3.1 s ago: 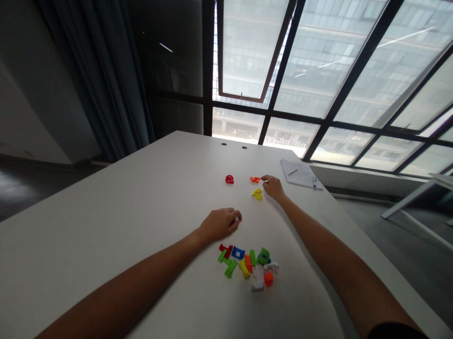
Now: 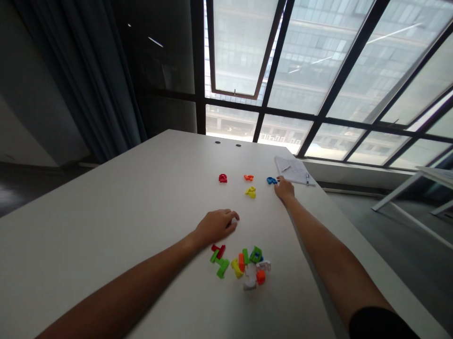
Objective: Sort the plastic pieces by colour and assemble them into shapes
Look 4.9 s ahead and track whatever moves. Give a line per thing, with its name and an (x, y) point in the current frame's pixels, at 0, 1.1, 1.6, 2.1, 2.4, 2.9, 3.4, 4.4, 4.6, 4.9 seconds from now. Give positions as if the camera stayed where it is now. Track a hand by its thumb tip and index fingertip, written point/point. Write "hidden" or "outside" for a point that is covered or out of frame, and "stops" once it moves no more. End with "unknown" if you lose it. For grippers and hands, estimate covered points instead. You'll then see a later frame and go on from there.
green square plastic nut: (256, 254) (248, 233) (243, 224) (239, 221) (242, 220) (248, 215) (273, 198) (223, 203) (222, 191) (223, 191)
left hand: (235, 224)/(238, 221) (241, 245)/(243, 231) (242, 230)/(243, 219) (240, 226)/(238, 219) (240, 224)/(240, 214) (237, 222)/(240, 215) (235, 224)/(237, 226) (225, 204)/(222, 200) (224, 193)/(220, 190) (220, 197)/(219, 187)
right hand: (277, 184)/(278, 179) (244, 229)/(246, 229) (243, 219)/(244, 219) (243, 227)/(242, 219) (246, 224)/(248, 214) (252, 219)/(250, 215) (278, 202)/(276, 201) (249, 225)/(242, 219) (249, 225)/(242, 223) (248, 228)/(243, 227)

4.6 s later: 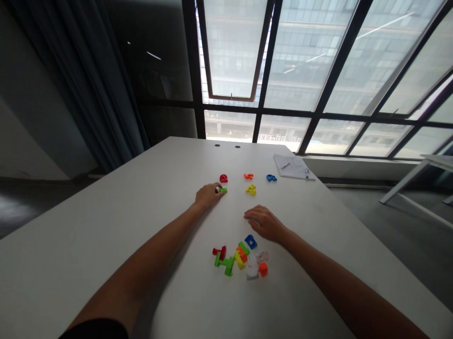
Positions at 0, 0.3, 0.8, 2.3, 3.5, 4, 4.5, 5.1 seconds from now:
green plastic piece: (244, 248) (244, 248) (244, 248) (238, 212) (224, 192) stops
blue square plastic nut: (251, 242) (251, 242) (251, 242) (251, 242) (255, 246) (244, 219) (242, 219) (260, 201)
left hand: (225, 192)/(222, 190) (222, 196)/(220, 187) (231, 219)/(234, 217) (233, 216)/(233, 213) (223, 204)/(224, 198) (241, 226)/(240, 216) (240, 225)/(238, 218) (235, 219)/(238, 211)
right hand: (250, 221)/(244, 219) (250, 223)/(245, 223) (249, 253)/(240, 243) (251, 219)/(247, 207) (256, 250)/(250, 240) (245, 219)/(244, 212) (245, 222)/(246, 216) (264, 204)/(264, 201)

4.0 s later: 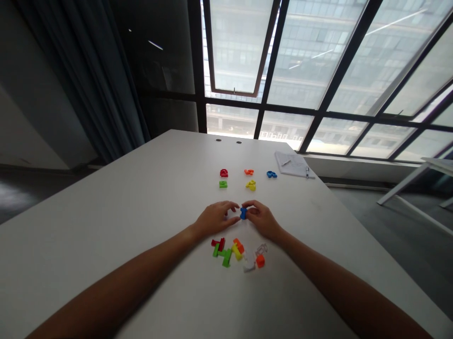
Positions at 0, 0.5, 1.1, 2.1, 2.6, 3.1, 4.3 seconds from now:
blue square plastic nut: (243, 213) (242, 213) (260, 196) (274, 178) stops
orange plastic nut: (239, 245) (239, 245) (239, 245) (239, 245) (239, 246) (239, 223) (246, 217)
left hand: (239, 219)/(239, 211) (239, 218)/(237, 212) (234, 213)/(237, 206) (236, 216)/(239, 218) (234, 244)/(241, 239) (232, 223)/(235, 221) (240, 220)/(239, 216)
right hand: (244, 213)/(243, 207) (243, 216)/(245, 210) (263, 200)/(263, 197) (275, 193)/(274, 193) (252, 225)/(247, 226) (252, 225)/(246, 220) (254, 221)/(250, 216)

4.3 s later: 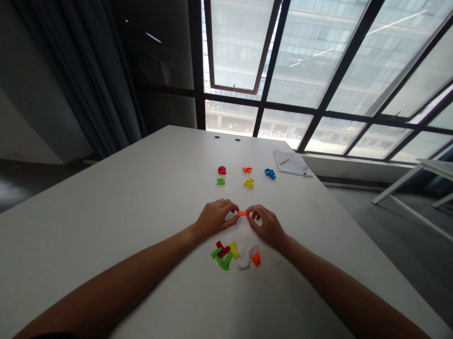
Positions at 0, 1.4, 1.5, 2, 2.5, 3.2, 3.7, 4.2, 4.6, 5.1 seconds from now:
orange plastic nut: (243, 214) (249, 170) stops
orange plastic bolt: (256, 259) (256, 259) (256, 259) (256, 259) (247, 216) (241, 205) (242, 205) (263, 191) (262, 181) (253, 170)
left hand: (237, 216)/(237, 213) (237, 217)/(238, 218) (237, 217)/(238, 218) (237, 219)/(239, 219) (238, 217)/(243, 207) (238, 212)/(240, 203) (238, 211)/(239, 203) (234, 209)/(239, 204) (235, 210)/(240, 207) (235, 211)/(240, 209)
right hand: (251, 218)/(247, 213) (262, 178)/(258, 173) (262, 181)/(258, 176) (258, 237)/(259, 235) (248, 218)/(249, 213) (246, 210)/(244, 205) (247, 209)/(245, 207) (268, 194)/(268, 194) (265, 184)/(263, 181) (259, 175)/(256, 171)

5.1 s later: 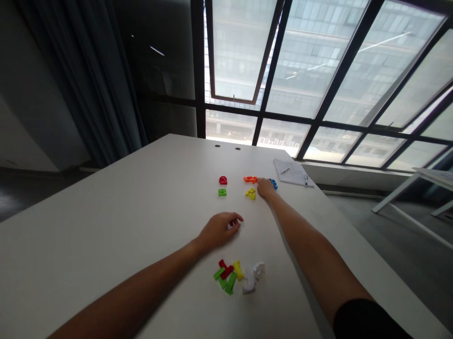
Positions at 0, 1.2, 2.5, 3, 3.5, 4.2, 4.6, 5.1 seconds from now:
white plastic nut: (259, 270) (248, 225) (259, 214) (273, 197) stops
white plastic piece: (249, 275) (249, 275) (249, 275) (249, 275) (249, 275) (247, 227) stops
left hand: (237, 224)/(242, 222) (244, 232)/(243, 223) (238, 223)/(240, 215) (237, 227)/(241, 224) (237, 227)/(241, 225) (243, 235)/(245, 225) (242, 228)/(242, 224) (241, 227)/(239, 223)
right hand: (261, 185)/(257, 181) (254, 226)/(252, 222) (263, 216)/(262, 211) (277, 198)/(277, 190) (253, 274)/(244, 266) (253, 228)/(252, 222) (249, 229)/(248, 225) (250, 228)/(249, 225)

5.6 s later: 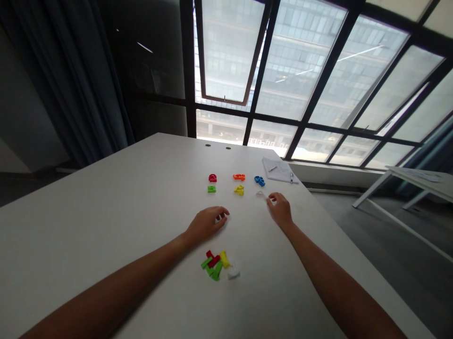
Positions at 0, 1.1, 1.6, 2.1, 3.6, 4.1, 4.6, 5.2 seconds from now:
white plastic bolt: (234, 272) (236, 256) (231, 217) (232, 220) (270, 199) (265, 199) stops
yellow plastic nut: (224, 259) (224, 259) (224, 259) (224, 259) (224, 259) (224, 259) (235, 217) (235, 218)
left hand: (225, 218)/(228, 216) (225, 223)/(230, 221) (227, 221)/(230, 214) (228, 220)/(228, 217) (225, 220)/(229, 217) (224, 221)/(229, 217) (231, 225)/(231, 216) (228, 220)/(229, 217)
right hand: (268, 199)/(269, 199) (238, 266)/(235, 252) (234, 224)/(230, 213) (234, 225)/(236, 209) (269, 201)/(270, 190) (225, 274)/(217, 256) (232, 225)/(236, 214) (236, 222)/(237, 215)

